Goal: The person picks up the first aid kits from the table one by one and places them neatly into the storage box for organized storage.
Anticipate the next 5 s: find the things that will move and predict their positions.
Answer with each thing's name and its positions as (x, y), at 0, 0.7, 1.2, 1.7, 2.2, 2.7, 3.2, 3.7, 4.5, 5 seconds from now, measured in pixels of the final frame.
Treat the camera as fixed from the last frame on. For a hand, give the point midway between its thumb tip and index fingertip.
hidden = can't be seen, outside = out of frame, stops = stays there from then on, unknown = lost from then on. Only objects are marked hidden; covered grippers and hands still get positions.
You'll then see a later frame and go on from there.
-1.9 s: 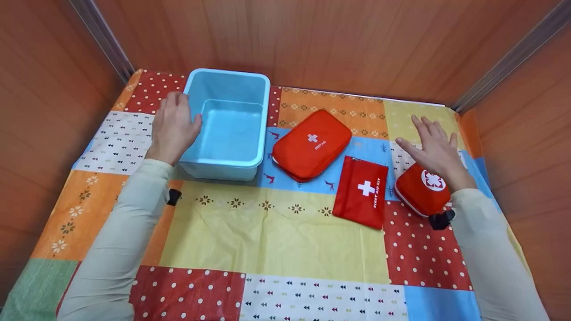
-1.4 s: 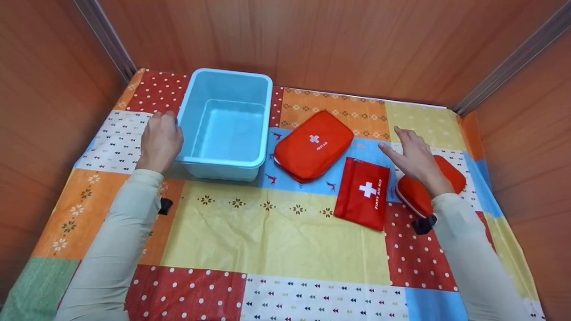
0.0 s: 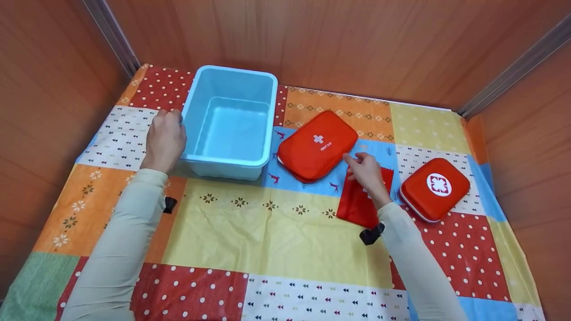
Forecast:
right hand: (346, 154) (328, 164) (325, 165) (326, 164) (328, 160) (325, 159) (327, 162) (327, 162) (328, 160) (327, 156)

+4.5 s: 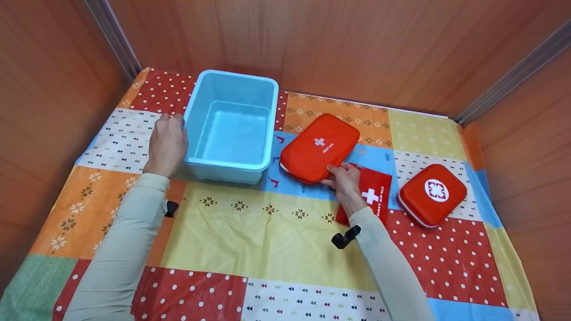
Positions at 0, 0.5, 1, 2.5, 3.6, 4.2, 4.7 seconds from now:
red soft zippered first aid bag: (319, 148) (319, 147) (319, 145) (325, 134) (329, 121) (329, 115) (326, 110)
right hand: (327, 164) (327, 161) (327, 158) (334, 148) (342, 135) (343, 129) (341, 124)

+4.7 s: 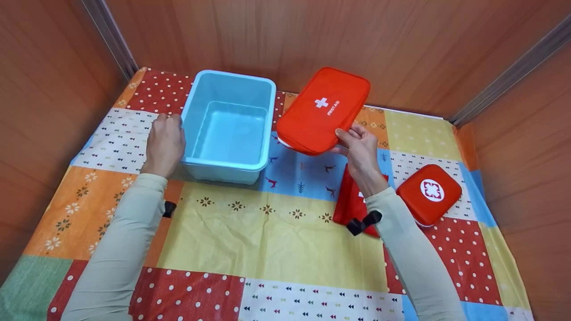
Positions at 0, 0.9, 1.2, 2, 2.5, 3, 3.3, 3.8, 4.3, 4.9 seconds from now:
red soft zippered first aid bag: (323, 111) (317, 106) (314, 105) (307, 102) (297, 102) (290, 103) (287, 103) (281, 105) (275, 109) (268, 110)
right hand: (338, 124) (333, 119) (330, 117) (323, 114) (315, 113) (308, 111) (305, 111) (299, 113) (295, 114) (288, 114)

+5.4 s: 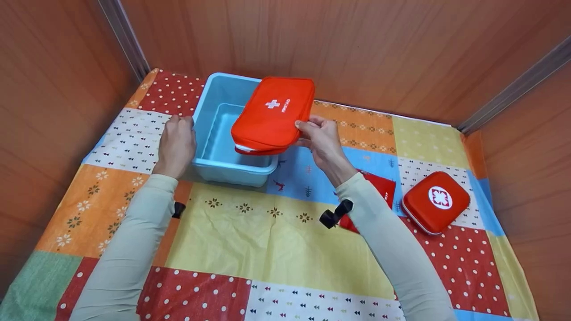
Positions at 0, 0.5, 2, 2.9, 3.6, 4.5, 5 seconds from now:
red soft zippered first aid bag: (273, 115) (265, 116) (242, 125) (239, 130) (242, 137) stops
right hand: (294, 118) (286, 119) (266, 117) (258, 120) (251, 119) (278, 118) (312, 125)

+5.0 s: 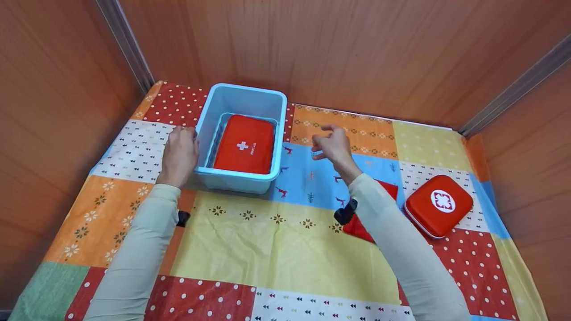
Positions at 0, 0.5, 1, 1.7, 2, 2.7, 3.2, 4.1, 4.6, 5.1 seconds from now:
right hand: (312, 132) (346, 138) (375, 147) (415, 172) (428, 182) (447, 206) (448, 214) (444, 221) (443, 219) (448, 218)

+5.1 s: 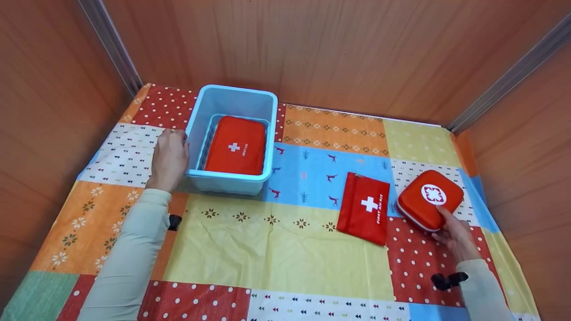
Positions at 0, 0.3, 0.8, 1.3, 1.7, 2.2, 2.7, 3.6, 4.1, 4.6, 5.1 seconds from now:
red hard first aid case with round white emblem: (430, 201) (430, 198) (430, 196) (431, 195) (432, 189) (433, 170) (433, 151) (428, 129) (417, 124) (398, 117) (373, 110)
right hand: (439, 213) (440, 211) (440, 207) (444, 206) (446, 200) (450, 183) (450, 163) (446, 141) (436, 135) (417, 127) (392, 118)

